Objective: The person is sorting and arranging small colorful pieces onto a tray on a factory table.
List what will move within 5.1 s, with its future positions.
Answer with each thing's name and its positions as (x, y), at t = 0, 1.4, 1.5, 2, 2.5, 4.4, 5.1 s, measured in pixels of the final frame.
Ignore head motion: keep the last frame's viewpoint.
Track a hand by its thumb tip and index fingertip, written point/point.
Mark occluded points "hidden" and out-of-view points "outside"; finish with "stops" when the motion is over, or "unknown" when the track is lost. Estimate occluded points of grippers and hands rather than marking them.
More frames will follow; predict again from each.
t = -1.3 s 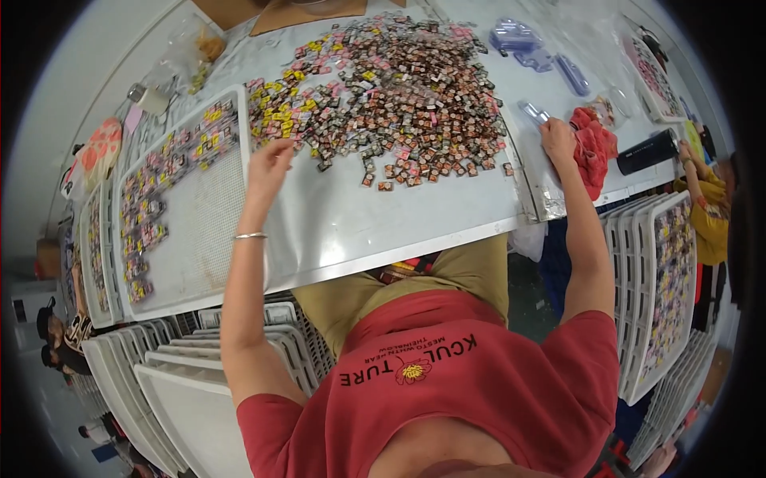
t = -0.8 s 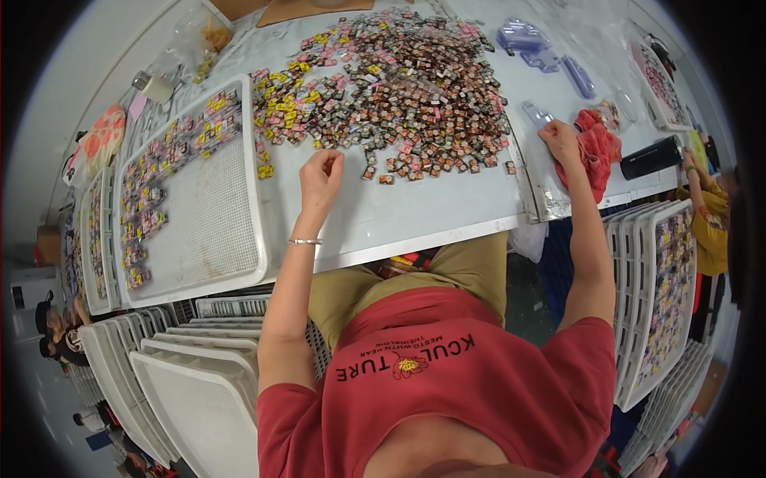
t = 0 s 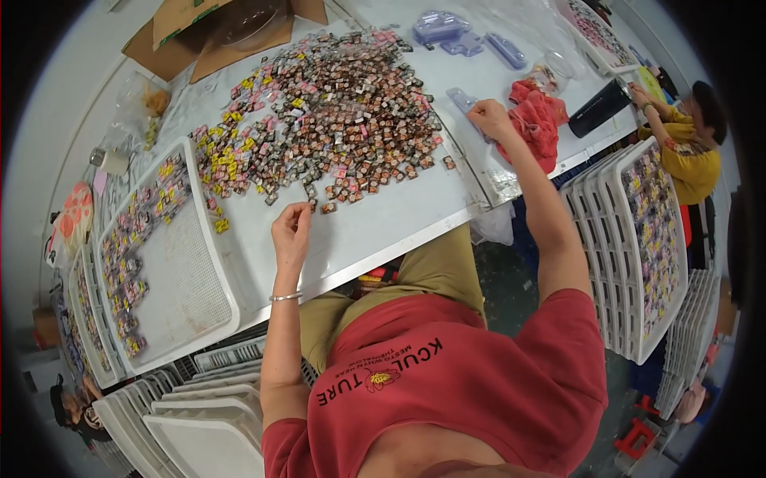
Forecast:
clear plastic blister tray: (467, 108) (315, 174) (322, 175) (449, 82) (466, 84) (466, 84) (482, 79)
stack of bluish blister trays: (439, 26) (439, 26) (439, 26) (439, 26) (442, 26) (470, 118) (469, 110)
left hand: (307, 209)/(310, 208) (320, 148)/(314, 130) (321, 148)/(322, 133) (309, 177)/(275, 157) (285, 213)/(263, 197) (289, 206)/(271, 190) (291, 204)/(275, 189)
right hand: (468, 111)/(471, 114) (334, 178)/(321, 175) (336, 181)/(322, 175) (456, 104)/(453, 98) (436, 37)/(431, 26) (469, 122)/(474, 122) (497, 77)/(502, 78)

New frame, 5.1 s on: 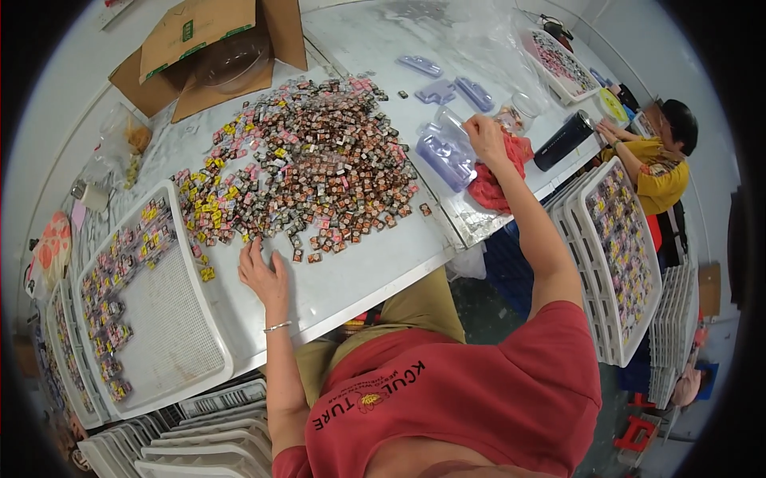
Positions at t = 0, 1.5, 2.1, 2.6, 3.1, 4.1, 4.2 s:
clear plastic blister tray: (452, 127) (333, 199) (321, 203) (320, 205) (322, 209) (335, 195) (327, 202)
left hand: (274, 254)/(257, 239) (339, 182)/(330, 162) (293, 181)/(303, 164) (324, 182)/(301, 159) (329, 186)/(307, 163) (336, 191)/(310, 166) (332, 194)/(309, 167)
right hand: (465, 123)/(470, 123) (349, 205)/(340, 207) (448, 125)/(448, 117) (336, 209)/(328, 209) (340, 219)/(329, 218) (353, 211)/(345, 205) (338, 225)/(336, 225)

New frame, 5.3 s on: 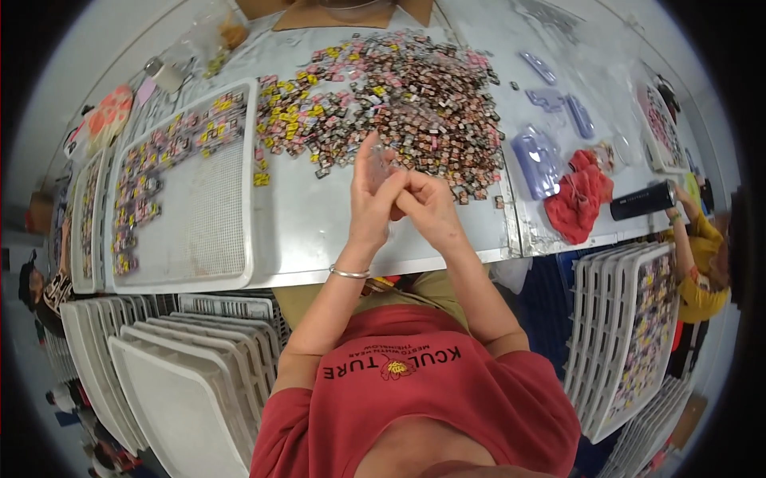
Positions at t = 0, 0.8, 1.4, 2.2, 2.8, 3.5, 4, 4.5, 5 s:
clear plastic blister tray: (383, 170) (322, 230) (331, 235) (332, 244) (350, 222) (347, 223) (348, 221) (336, 218) (336, 218)
small dark brown piece: hidden hidden hidden hidden hidden (331, 170) (320, 223) hidden hidden
small yellow piece: hidden hidden hidden hidden (319, 176) (319, 176) (341, 175) (342, 207) (336, 202)
left hand: (402, 172)/(376, 135) (301, 212)/(279, 194) (346, 262)/(320, 226) (338, 268)/(329, 238) (352, 230)/(357, 221) (304, 189)/(304, 179) (324, 226)/(323, 215) (326, 219)/(322, 211) (334, 210)/(335, 200)
right hand: (393, 189)/(387, 192) (433, 172)/(436, 150) (278, 180)/(270, 178) (280, 191)/(273, 188) (405, 206)/(402, 201) (339, 170)/(329, 163) (342, 184)/(334, 173) (347, 209)/(339, 199) (347, 211)/(338, 193)

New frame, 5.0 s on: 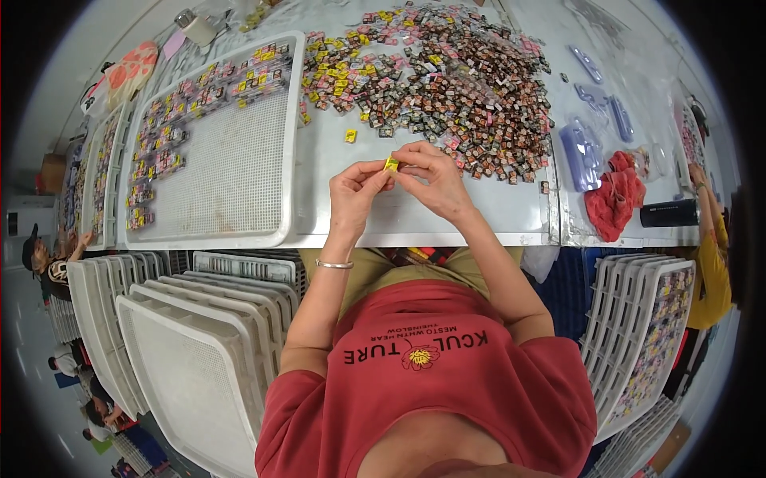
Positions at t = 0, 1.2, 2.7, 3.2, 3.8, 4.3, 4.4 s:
clear plastic blister tray: (385, 183) (395, 181) (394, 188) (394, 188) (399, 183) stops
small yellow piece: (391, 164) (376, 189) stops
small gray piece: hidden hidden (370, 129) (381, 138) (389, 189) (396, 180) (396, 180)
left hand: (386, 172)/(387, 162) (366, 203)/(358, 183) (373, 135)/(363, 124) (383, 152)/(376, 138) (382, 204)/(386, 190) (397, 205)/(398, 180) (394, 207)/(394, 180)
right hand: (400, 175)/(393, 155) (422, 140)/(420, 139) (381, 184)/(384, 182) (385, 141)/(384, 137) (394, 187)/(398, 186) (404, 58)/(390, 53) (402, 65)/(389, 63)

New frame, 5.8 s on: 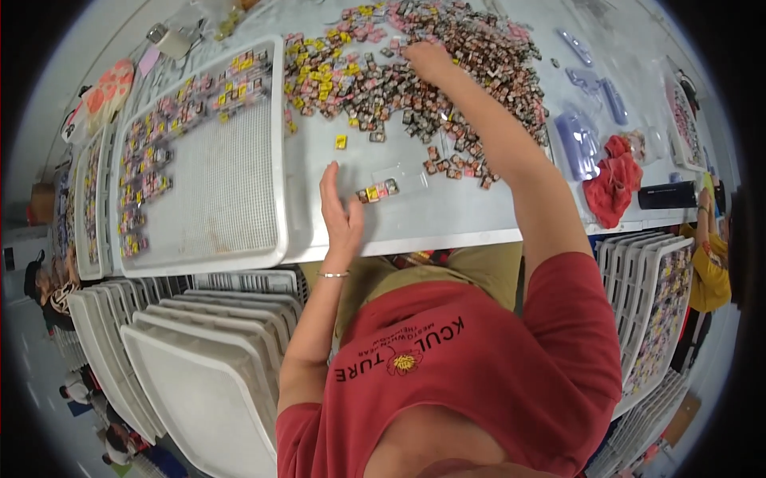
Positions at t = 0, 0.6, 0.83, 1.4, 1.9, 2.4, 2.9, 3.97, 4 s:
small pale pink piece: hidden (420, 165) (405, 183) (402, 184) (403, 191) stops
small brown piece: hidden hidden hidden hidden (432, 151) (411, 187) stops
left hand: (354, 197)/(336, 165) (369, 203)/(362, 182) (366, 200)/(364, 185) (371, 207)/(368, 184) (404, 206)/(395, 172) (399, 204)/(402, 183) (407, 209)/(409, 183) (358, 210)/(353, 193) (361, 209)/(355, 191)
right hand: (416, 65)/(410, 56) (414, 168)/(404, 158) (404, 184)/(404, 176) (411, 187)/(411, 187) (427, 156)/(436, 149) (411, 180)/(414, 176) (442, 158)/(429, 149) (443, 189)/(441, 174) (443, 186)/(440, 171)

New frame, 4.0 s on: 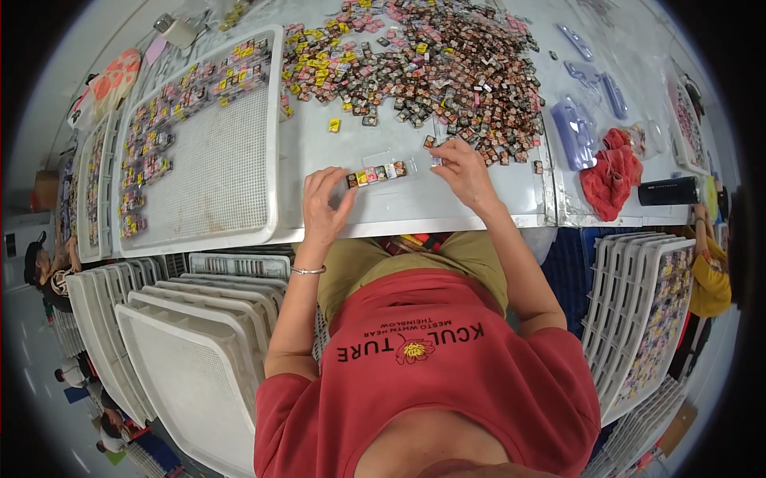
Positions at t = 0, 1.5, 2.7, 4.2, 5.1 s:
small yellow piece: (335, 124) (409, 167) (411, 175) stops
small orange-brown piece: hidden hidden (450, 127) (372, 163) (372, 163)
small yellow piece: hidden hidden (341, 107) (356, 138) (382, 163)
left hand: (351, 190)/(345, 171) (404, 202)/(405, 173) (346, 106)/(339, 103) (351, 140)/(350, 136) (369, 194)/(365, 164)
right hand: (434, 169)/(432, 154) (411, 163)/(411, 158) (446, 134)/(447, 118) (367, 137)/(367, 130) (395, 113)/(392, 108)

